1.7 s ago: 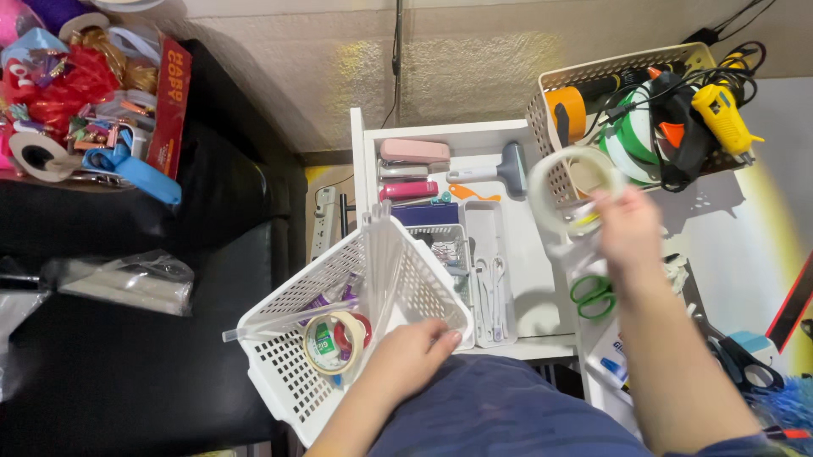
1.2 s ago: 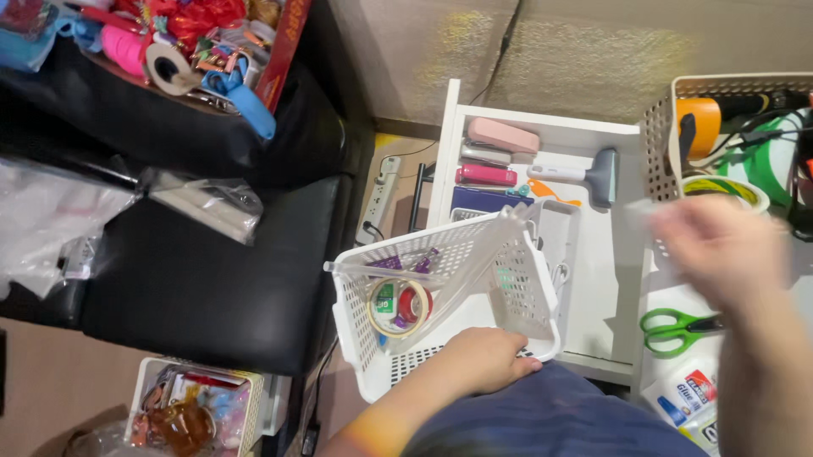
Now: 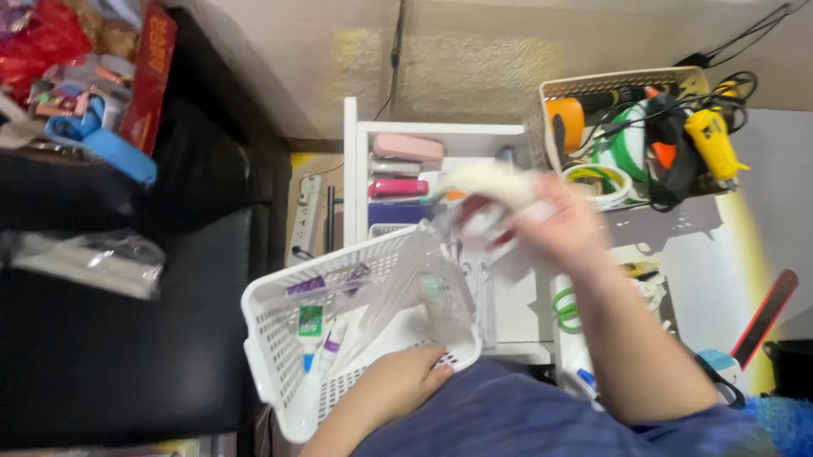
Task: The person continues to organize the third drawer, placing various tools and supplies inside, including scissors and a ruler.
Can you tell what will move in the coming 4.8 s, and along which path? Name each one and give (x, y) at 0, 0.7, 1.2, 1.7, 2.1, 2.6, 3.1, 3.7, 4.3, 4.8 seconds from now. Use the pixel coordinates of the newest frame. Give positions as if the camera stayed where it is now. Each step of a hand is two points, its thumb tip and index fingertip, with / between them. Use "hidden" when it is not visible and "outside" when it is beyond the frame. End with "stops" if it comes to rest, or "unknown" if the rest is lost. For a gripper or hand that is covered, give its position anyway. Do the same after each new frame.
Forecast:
white perforated plastic basket: (362, 324) (365, 327) (371, 327) (384, 320) (386, 330) (378, 327) (362, 335) stops
crumpled white wipe: (531, 213) (614, 172) (456, 318) (459, 328) (463, 323) (469, 313) (446, 269) (450, 271) (432, 329) (434, 325)
masking tape and red tape rolls: (485, 201) (603, 171) (610, 173) stops
bundle of clear hot glue sticks: (387, 292) (390, 280) (406, 269) (414, 274) (414, 259) (322, 248) (378, 258) (377, 295) (334, 345) (334, 345)
left hand: (448, 369)/(442, 367) (372, 323)/(370, 328) (402, 324)/(377, 276) (365, 300)/(365, 291) (382, 310)/(378, 280) (347, 294)/(335, 281) (370, 304)/(349, 279) (352, 317)/(350, 305) (314, 284)/(334, 287) (394, 328)/(405, 337)
right hand: (510, 221)/(520, 184) (625, 167)/(632, 157) (439, 298)/(446, 274) (450, 303)/(459, 289) (457, 304)/(463, 279) (462, 295)/(476, 264) (419, 301)/(416, 293) (418, 301)/(416, 304) (403, 316)/(402, 311) (423, 274)/(416, 271)

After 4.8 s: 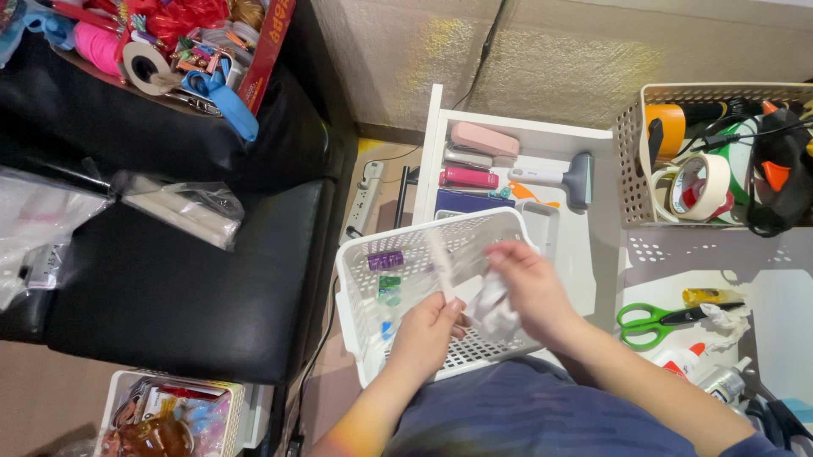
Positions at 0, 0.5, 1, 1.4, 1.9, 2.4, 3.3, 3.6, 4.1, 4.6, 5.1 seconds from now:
crumpled white wipe: (495, 307) (470, 284) (543, 248) (479, 277) (458, 278) (469, 331) (475, 345) (482, 275) (505, 290) (525, 304) (544, 316)
flat white craft tool: (441, 267) (453, 279) (465, 292) (452, 261) (439, 271) (439, 291) (403, 289) (423, 287) (452, 298) (483, 310) (494, 298)
left hand: (456, 302)/(465, 314) (467, 326)/(471, 354) (444, 322)/(451, 352) (449, 298)/(468, 312) (445, 298)/(450, 283) (437, 293)/(456, 299) (375, 269)/(391, 268) (434, 315)/(437, 270) (461, 314)/(455, 338) (476, 317)/(463, 335) (478, 320)/(468, 340)
right hand: (492, 256)/(485, 252) (457, 320)/(477, 313) (546, 230)/(556, 247) (501, 256)/(462, 247) (461, 280)/(472, 302) (459, 325)/(457, 333) (454, 313)/(473, 340) (488, 268)/(490, 266) (444, 298)/(473, 301) (474, 282)/(501, 286) (524, 254)/(528, 260)

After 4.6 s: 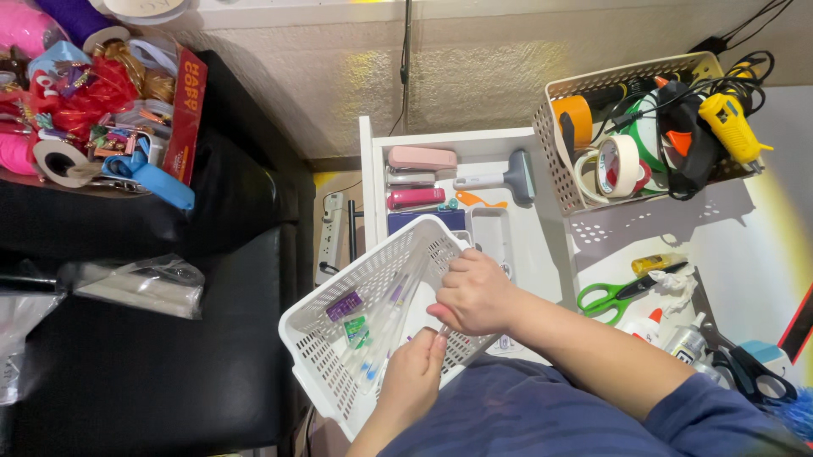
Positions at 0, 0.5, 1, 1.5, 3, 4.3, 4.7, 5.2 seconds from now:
white perforated plastic basket: (385, 320) (385, 320) (385, 320) (393, 315) (387, 325) (394, 334) (405, 355) (425, 377)
crumpled white wipe: (487, 312) (509, 319) (516, 332) (504, 293) (489, 319) (494, 326) (465, 324) hidden
bundle of clear hot glue sticks: (391, 311) (391, 311) (391, 311) (391, 311) (391, 311) (391, 311) (391, 311) (406, 353)
flat white craft tool: (445, 330) (458, 313) (468, 318) (503, 259) (496, 241) stops
left hand: (440, 338)/(432, 358) (443, 341)/(438, 362) (474, 359)/(460, 326) (467, 379)/(453, 345) (455, 367)/(440, 341) (330, 342)/(286, 295) (322, 358)/(312, 285) (348, 354)/(363, 275)
right hand: (425, 308)/(454, 304) (477, 263)/(484, 268) (496, 297)/(493, 299) (515, 273)/(513, 268) (489, 297)/(506, 315) (486, 321)/(497, 334) (468, 354)/(481, 357) (452, 335)/(455, 338)

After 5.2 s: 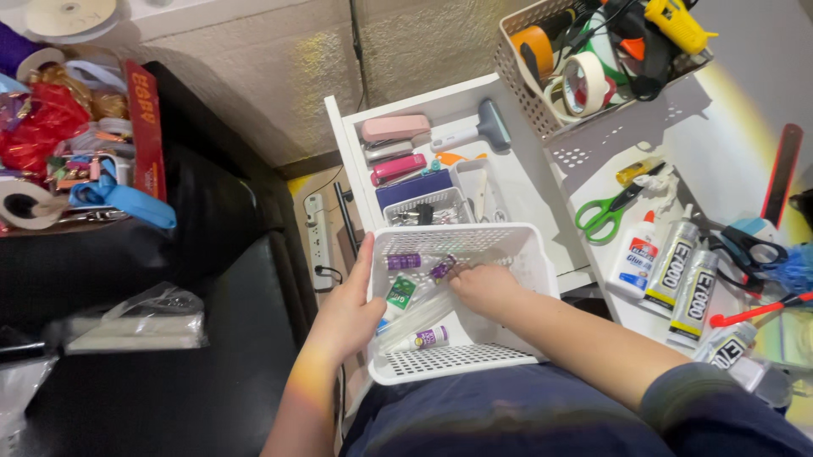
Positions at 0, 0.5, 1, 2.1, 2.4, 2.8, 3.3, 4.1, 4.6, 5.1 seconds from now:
white perforated plastic basket: (457, 305) (477, 286) (498, 275) (359, 273) (305, 293) (378, 265) (544, 255) (542, 244) (531, 232) (486, 240)
crumpled white wipe: hidden hidden hidden (723, 169) (688, 167) (714, 147) hidden hidden hidden hidden
bundle of clear hot glue sticks: (426, 314) (439, 312) (456, 302) (753, 129) (708, 135) (708, 128) stops
green-label glue bottle with blue tip: (398, 298) (398, 298) (398, 298) (398, 298) (398, 298) (398, 298) (398, 298) (500, 280) (501, 280) (607, 169)
purple glue stick: (403, 261) (403, 261) (403, 261) (403, 261) (403, 261) (403, 261) (403, 261) (464, 259) (508, 257) (643, 133)
left hand: (375, 309)/(370, 234) (402, 290)/(383, 227) (427, 293)/(391, 232) (318, 352)/(249, 301) (275, 372)/(193, 369) (340, 341)/(261, 299) (471, 277)/(427, 219) (490, 272)/(450, 203) (482, 265)/(442, 201) (432, 273)/(375, 222)
right hand: (465, 286)/(468, 289) (478, 274)/(475, 277) (486, 265)/(482, 261) (702, 169)/(714, 161) (671, 169)/(688, 162) (698, 146)/(707, 132) (526, 280)/(477, 247) (552, 285)/(542, 273) (552, 278)/(553, 270) (667, 133)/(660, 140)

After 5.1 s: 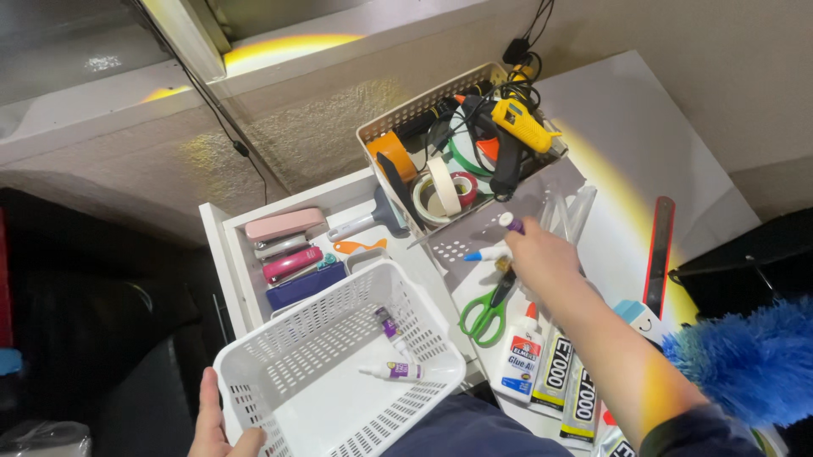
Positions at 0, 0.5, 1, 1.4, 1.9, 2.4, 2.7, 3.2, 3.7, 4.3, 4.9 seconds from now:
white perforated plastic basket: (340, 368) (367, 373) (370, 368) (362, 355) (157, 385) outside (243, 443) (289, 440) (291, 406) stops
crumpled white wipe: hidden hidden hidden (419, 336) (539, 230) (444, 158) (378, 159) (391, 171) (349, 358) hidden hidden
green-label glue bottle with blue tip: (493, 253) (486, 228) stops
purple glue stick: (513, 223) (513, 203) stops
small white glue tube with purple label: (398, 371) (394, 365) (380, 368) (401, 350) (524, 230) (515, 235) stops
small glue tube with dark purple label: (389, 326) (389, 326) (374, 340) (454, 276) (533, 212) hidden hidden hidden (530, 212) stops
flat black craft tool: (395, 182) (395, 182) (395, 182) (395, 182) (395, 182) (395, 182) (395, 182) (383, 273) (365, 401) (282, 441) (251, 446)
left hand: (258, 432)/(200, 373) (282, 420)/(240, 348) (293, 425)/(261, 342) (280, 413)/(235, 340) outside outside outside outside (309, 398)/(305, 356) (240, 404)/(240, 370) (168, 432)/(195, 404)
right hand: (517, 238)/(519, 239) (406, 365)/(410, 342) (398, 378)/(388, 366) (413, 363)/(396, 337) (521, 235)/(547, 207) (432, 165)/(445, 141) (373, 168)/(375, 136) (378, 161)/(380, 153) (334, 353)/(318, 347) (256, 428)/(266, 431) (303, 442)/(325, 449)

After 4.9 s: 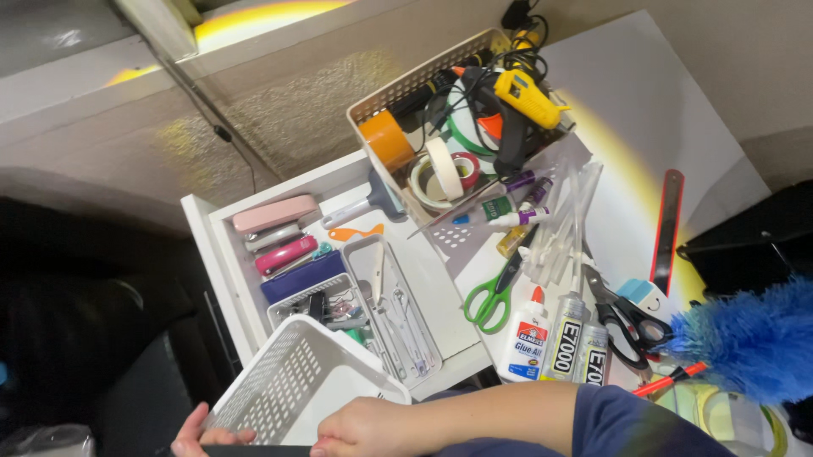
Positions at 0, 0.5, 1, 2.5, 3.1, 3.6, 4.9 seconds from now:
white perforated plastic basket: (305, 387) (305, 387) (259, 449) outside outside (260, 450) (322, 373)
crumpled white wipe: hidden (321, 430) (412, 301) (426, 262) (435, 317) (355, 322) (376, 394)
flat black craft tool: (258, 451) (250, 429) (379, 267) (406, 240) (421, 293) hidden hidden
left hand: (169, 444)/(196, 410) (232, 404)/(233, 385) outside/(366, 419) outside outside/(352, 452) outside/(359, 436) outside/(240, 428)
right hand: (312, 447)/(335, 449) (325, 439)/(322, 430) (410, 304)/(405, 299) (424, 267)/(425, 261) (443, 330)/(442, 325) (345, 314)/(349, 297) (383, 426)/(379, 376)

